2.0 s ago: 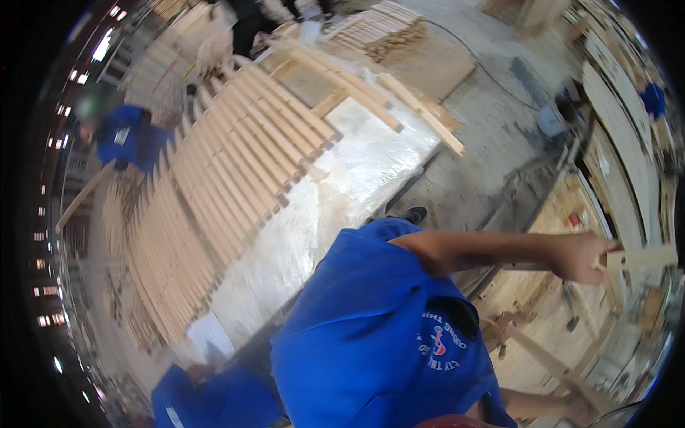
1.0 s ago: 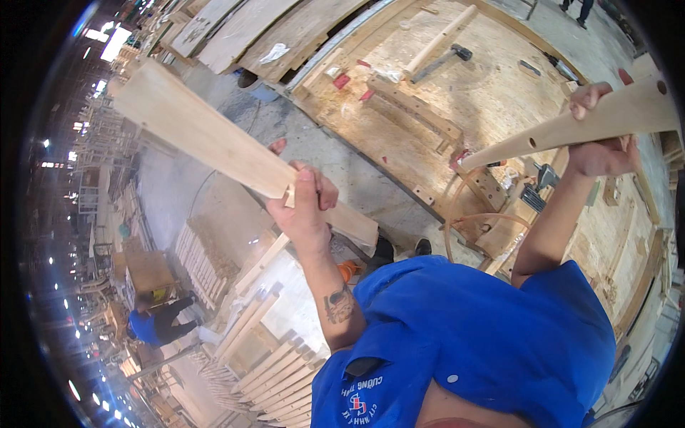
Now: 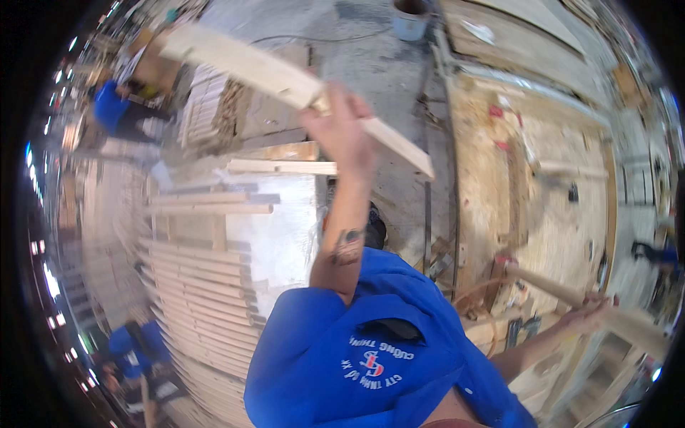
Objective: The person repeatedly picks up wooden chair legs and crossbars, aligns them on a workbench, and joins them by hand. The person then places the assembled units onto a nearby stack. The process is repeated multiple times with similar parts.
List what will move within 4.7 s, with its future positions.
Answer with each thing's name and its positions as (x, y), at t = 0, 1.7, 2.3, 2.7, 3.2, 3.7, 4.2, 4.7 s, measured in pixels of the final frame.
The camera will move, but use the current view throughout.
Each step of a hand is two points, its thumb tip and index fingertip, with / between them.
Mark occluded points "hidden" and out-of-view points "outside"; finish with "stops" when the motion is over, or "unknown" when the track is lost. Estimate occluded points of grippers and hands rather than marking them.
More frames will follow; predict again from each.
flat notched wooden crossbar: (305, 91) (512, 146) (503, 194) (509, 201) (508, 201) (514, 196) (513, 202) (512, 202)
long curved wooden chair leg: (605, 314) (594, 350) (499, 424) (477, 423) (507, 412) (521, 394) (545, 391) (491, 421)
left hand: (337, 84)/(324, 87) (490, 144)/(507, 133) (492, 196)/(504, 193) (502, 195)/(507, 197) (501, 191)/(506, 193) (494, 184)/(513, 190) (499, 186)/(521, 188) (564, 167)/(568, 170)
right hand: (608, 301)/(612, 293) (605, 388)/(614, 378) outside outside outside outside (544, 412)/(554, 408) outside

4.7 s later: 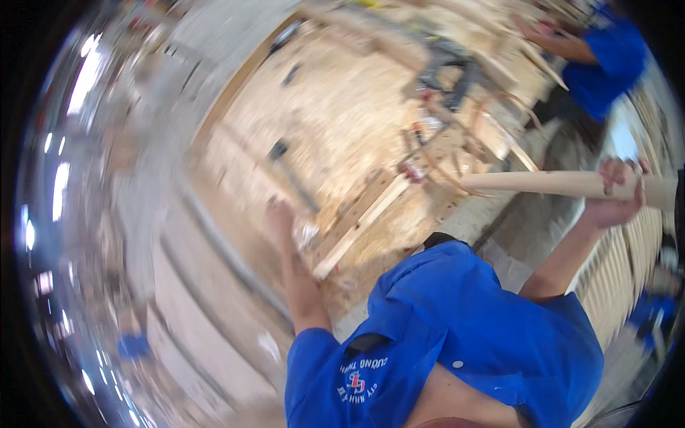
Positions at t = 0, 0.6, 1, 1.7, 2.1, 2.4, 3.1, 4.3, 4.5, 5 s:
long curved wooden chair leg: (619, 238) (617, 390) (614, 388) (568, 406) (574, 410) (587, 400) (596, 392) (591, 399) stops
short tapered wooden chair leg: (254, 164) hidden hidden (651, 102) (664, 257) (669, 261) (650, 272) (644, 279) stops
left hand: (284, 197)/(279, 188) (374, 114)/(366, 105) (469, 64)/(450, 48) unknown
right hand: (641, 186)/(638, 158) (621, 373)/(629, 363) (615, 369)/(620, 366) (582, 372)/(583, 375) (590, 362)/(587, 369) (598, 342)/(598, 351) (605, 353)/(604, 364) (602, 367)/(601, 374) (601, 367)/(600, 374) (598, 371)/(597, 378)

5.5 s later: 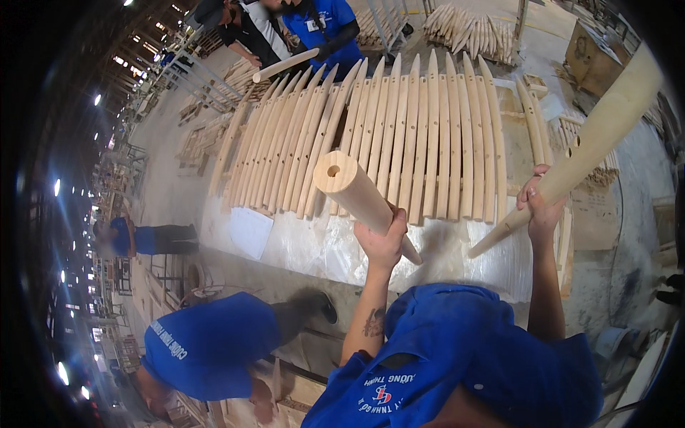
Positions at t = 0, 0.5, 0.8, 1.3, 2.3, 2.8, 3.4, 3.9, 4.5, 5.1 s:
long curved wooden chair leg: (576, 163) (577, 163) (577, 166) (573, 163) (566, 171) (558, 163) (537, 142) (537, 137) (541, 142) (533, 138)
short tapered wooden chair leg: (376, 214) (375, 213) (375, 216) (368, 217) (369, 221) (379, 214) (365, 226) (365, 219) (370, 213) (363, 217)
left hand: (397, 212)/(393, 209) (399, 211)/(394, 209) (396, 212)/(391, 210) (392, 213)/(387, 211) (392, 214)/(385, 211) (403, 211)/(393, 205) (387, 217)/(380, 213) (386, 210)/(377, 207) (391, 206)/(382, 203) (385, 208)/(377, 207)
right hand: (531, 187)/(536, 169) (533, 189)/(537, 170) (534, 189)/(538, 170) (527, 188)/(534, 169) (503, 216)/(506, 200) (539, 225)/(511, 192) (520, 212)/(493, 196) (524, 200)/(498, 190) (525, 208)/(497, 194) (481, 218)/(484, 207)

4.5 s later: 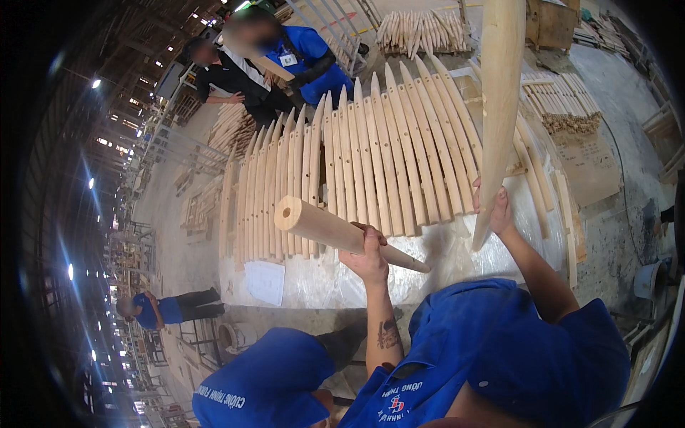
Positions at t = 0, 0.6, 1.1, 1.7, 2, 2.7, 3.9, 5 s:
long curved wooden chair leg: (500, 118) (493, 117) (497, 117) (528, 116) (531, 113) (541, 125) (522, 122) (535, 142)
right hand: (504, 188)/(476, 183) (466, 212)/(468, 199) (466, 215)/(468, 204) (472, 225)/(473, 215) (472, 232)/(472, 225) (468, 253)/(470, 247) stops

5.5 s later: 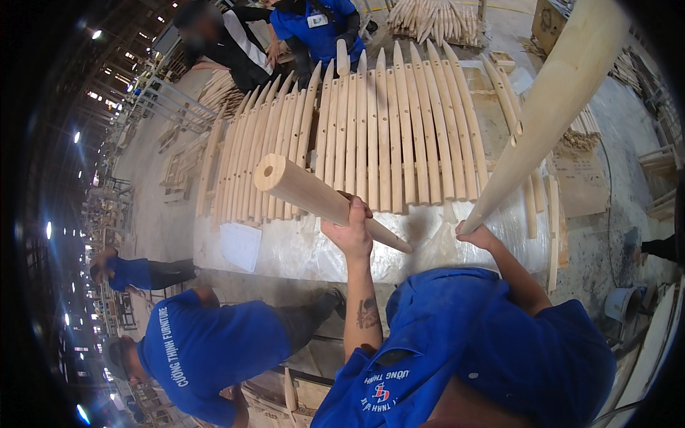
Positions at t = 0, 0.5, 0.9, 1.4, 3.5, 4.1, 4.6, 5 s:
long curved wooden chair leg: (533, 139) (547, 139) (549, 151) (561, 161) (579, 170) (580, 170) (576, 165) (577, 161)
short tapered wooden chair leg: (337, 209) (339, 206) (342, 204) (346, 201) (348, 195) stops

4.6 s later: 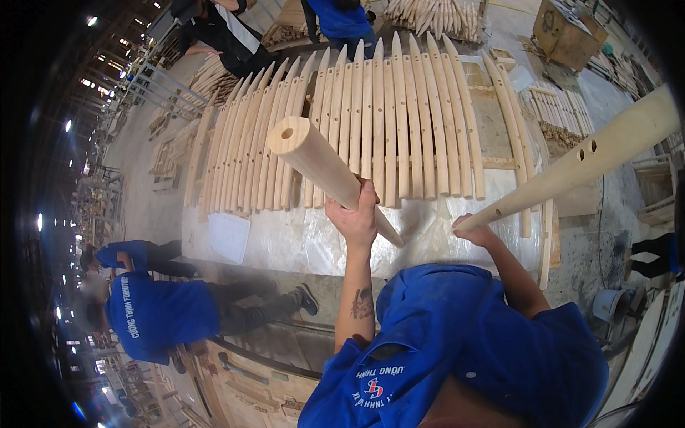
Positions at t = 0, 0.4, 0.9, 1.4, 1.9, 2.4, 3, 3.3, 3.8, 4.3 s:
long curved wooden chair leg: (573, 168) (574, 164) (571, 157) (565, 158) (537, 142) (511, 114) (501, 128) (506, 131) (510, 132) (505, 128)
left hand: (368, 182)/(360, 180) (369, 179)/(362, 178) (371, 178)/(360, 176) (368, 185)/(358, 183) (363, 190)/(354, 187) (358, 180)/(351, 178) (340, 167)/(338, 170) (338, 164)/(336, 168) (354, 158)/(349, 163) (344, 161)/(341, 167)
right hand: (453, 234)/(453, 228) (453, 234)/(454, 228) (453, 233)/(454, 227) (452, 230)/(454, 222) (475, 220)/(479, 218) (489, 213)/(495, 203) (487, 187)/(488, 190) stops

